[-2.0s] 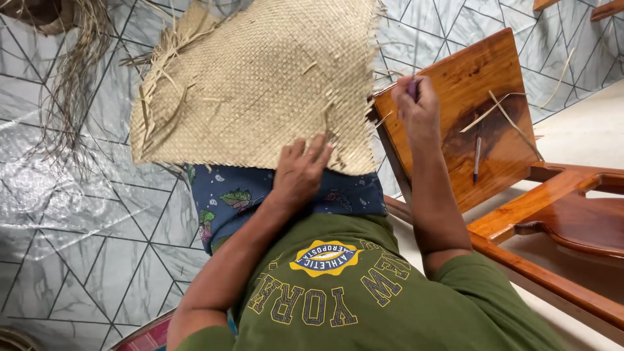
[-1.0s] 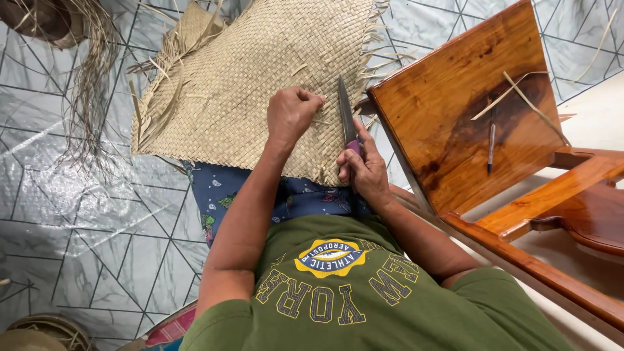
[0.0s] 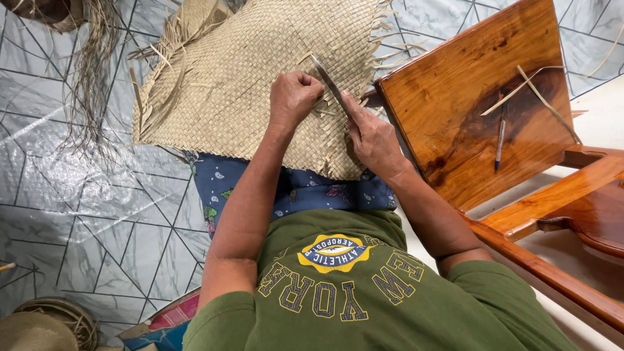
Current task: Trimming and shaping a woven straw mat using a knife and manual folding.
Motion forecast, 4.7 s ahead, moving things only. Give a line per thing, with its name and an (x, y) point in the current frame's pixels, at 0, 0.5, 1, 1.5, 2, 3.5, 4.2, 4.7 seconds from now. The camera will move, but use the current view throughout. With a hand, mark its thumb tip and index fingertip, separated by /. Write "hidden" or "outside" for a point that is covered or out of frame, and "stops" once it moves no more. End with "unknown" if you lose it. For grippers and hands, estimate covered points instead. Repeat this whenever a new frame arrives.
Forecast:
woven straw mat: (258, 78) (258, 79) (273, 82) (278, 78) (278, 77) (282, 77) (276, 77) (276, 85)
knife with purple handle: (336, 93) (335, 93) (352, 101) (355, 106) (352, 105) (358, 108) (349, 106) (345, 109)
left hand: (321, 90)/(321, 93) (318, 90)/(319, 95) (315, 100)/(310, 106) (324, 102)/(320, 110) (324, 101)/(321, 104) (330, 104)/(324, 110) (328, 104)/(325, 105) (337, 108)/(334, 111)
right hand: (350, 122)/(340, 91) (349, 123)/(345, 94) (360, 126)/(356, 99) (365, 133)/(358, 106) (363, 132)/(357, 104) (368, 135)/(364, 108) (362, 134)/(354, 106) (358, 139)/(350, 111)

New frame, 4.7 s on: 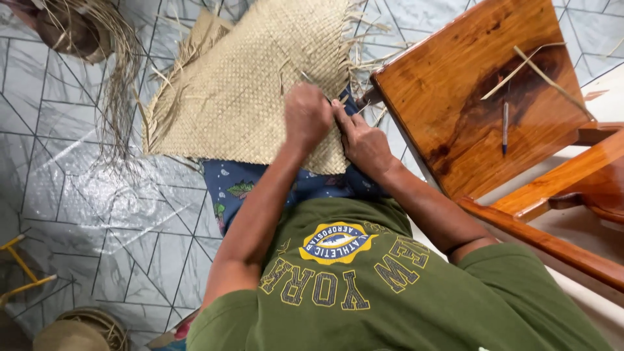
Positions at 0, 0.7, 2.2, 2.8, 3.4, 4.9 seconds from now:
knife with purple handle: (328, 99) (337, 104) (352, 89) (326, 93) (321, 96) (339, 109)
left hand: (322, 100)/(319, 103) (316, 103)/(313, 108) (299, 95)/(297, 101) (309, 95)/(308, 102) (304, 98)/(307, 103) (320, 114)/(312, 116)
right hand: (343, 128)/(332, 101) (352, 131)/(342, 103) (356, 115)/(359, 86) (341, 116)/(331, 89) (334, 123)/(325, 95) (350, 136)/(343, 107)

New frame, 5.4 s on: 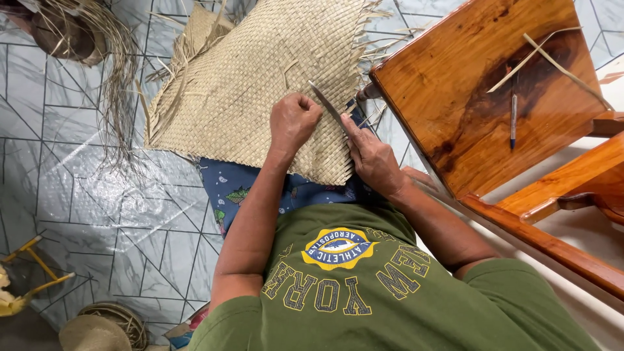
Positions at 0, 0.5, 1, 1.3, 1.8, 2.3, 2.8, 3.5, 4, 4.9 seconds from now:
woven straw mat: (265, 83) (268, 83) (268, 86) (266, 90) (272, 92) (262, 85) (247, 81) (242, 91) stops
knife with purple handle: (335, 114) (333, 113) (332, 115) (329, 115) (332, 117) (335, 112) (319, 113) (321, 113) (321, 110) (368, 93)
left hand: (318, 111)/(315, 115) (316, 115)/(314, 116) (316, 116)/(313, 117) (313, 112)/(311, 116) (285, 110)/(287, 121) (318, 113)/(318, 115) (308, 117)/(310, 115) (315, 118)/(314, 122) (333, 120)/(325, 127) (330, 146)/(329, 137)
right hand: (346, 141)/(337, 112) (345, 140)/(336, 112) (347, 143)/(334, 115) (347, 145)/(335, 118) (352, 144)/(340, 119) (352, 138)/(338, 110) (340, 142)/(324, 114) (344, 147)/(328, 117) (343, 144)/(328, 117) (367, 117)/(364, 116)

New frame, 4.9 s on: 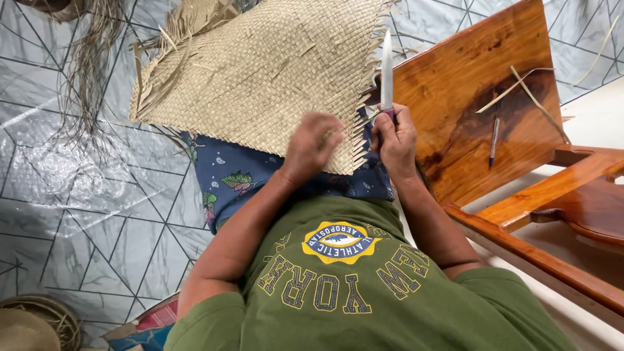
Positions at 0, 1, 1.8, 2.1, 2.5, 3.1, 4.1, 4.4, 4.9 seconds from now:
woven straw mat: (268, 70) (266, 69) (270, 66) (271, 66) (272, 64) (282, 74) (274, 71) stops
knife with purple handle: (387, 90) (365, 90) (382, 91) (348, 108) (346, 111) (363, 103) (375, 79) (373, 83) (370, 87)
left hand: (342, 136)/(342, 127) (311, 114)/(303, 116) (323, 119)/(319, 117) (325, 112)/(322, 117) (325, 109)/(322, 113) (301, 53)/(306, 57) (317, 121)/(314, 121) (326, 121)/(324, 116) (322, 110)/(325, 109)
right hand: (383, 112)/(378, 112) (349, 123)/(362, 107) (368, 119)/(385, 97) (359, 135)/(356, 104) (357, 142)/(352, 111) (368, 134)/(371, 103) (347, 117)/(378, 79) stops

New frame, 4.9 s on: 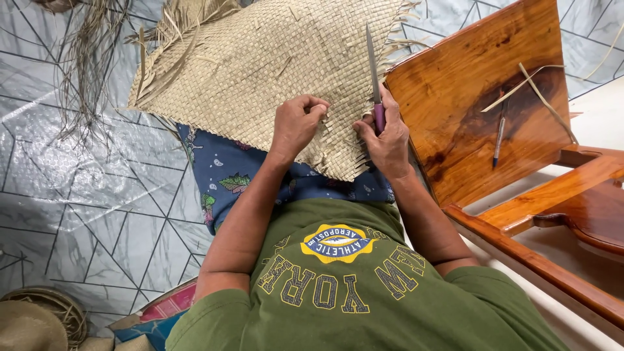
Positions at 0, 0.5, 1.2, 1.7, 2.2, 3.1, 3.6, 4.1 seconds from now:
woven straw mat: (281, 68) (282, 69) (284, 67) (288, 65) (292, 68) (293, 70) (286, 72) (288, 72)
knife with purple handle: (376, 89) (373, 90) (373, 91) (372, 92) (393, 95) (369, 104) (370, 103) (406, 69)
left hand: (326, 111)/(329, 109) (324, 108)/(323, 107) (334, 90)/(329, 88) (339, 89)/(335, 85) (332, 77)/(327, 82) (232, 131)/(244, 144) (315, 149)/(311, 150) (316, 144)/(315, 138)
right hand: (354, 120)/(382, 84) (352, 121)/(379, 86) (353, 124)/(377, 89) (356, 123)/(374, 95) (396, 119)/(400, 91) (360, 129)/(371, 103) (369, 121)/(373, 103) (389, 89)/(397, 87)

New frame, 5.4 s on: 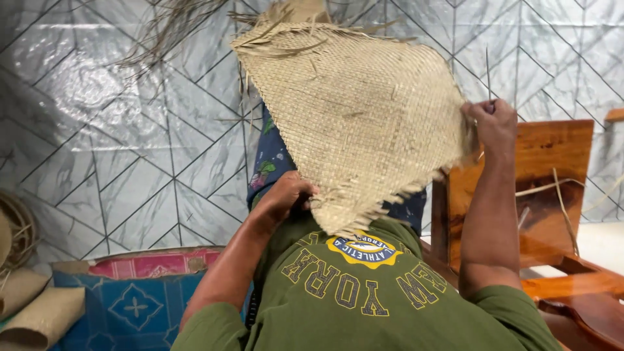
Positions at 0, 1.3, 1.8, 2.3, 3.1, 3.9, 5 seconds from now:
woven straw mat: (356, 117) (351, 111) (352, 111) (344, 124) (341, 115) (343, 115) (356, 130)
knife with purple handle: (489, 93) (447, 125) (448, 128) (448, 145) (414, 68) (411, 65) (473, 167)
left hand: (312, 189)/(310, 192) (259, 85)/(255, 40) (256, 59)/(258, 40) (250, 58)/(247, 64) (273, 76)/(268, 73) (276, 75)/(270, 73) (392, 77)/(389, 77)
right hand: (468, 107)/(479, 115) (424, 148)/(438, 138) (426, 150)/(439, 138) (419, 150)/(438, 140) (390, 87)/(418, 71) (411, 84)/(415, 74) (447, 184)/(458, 176)

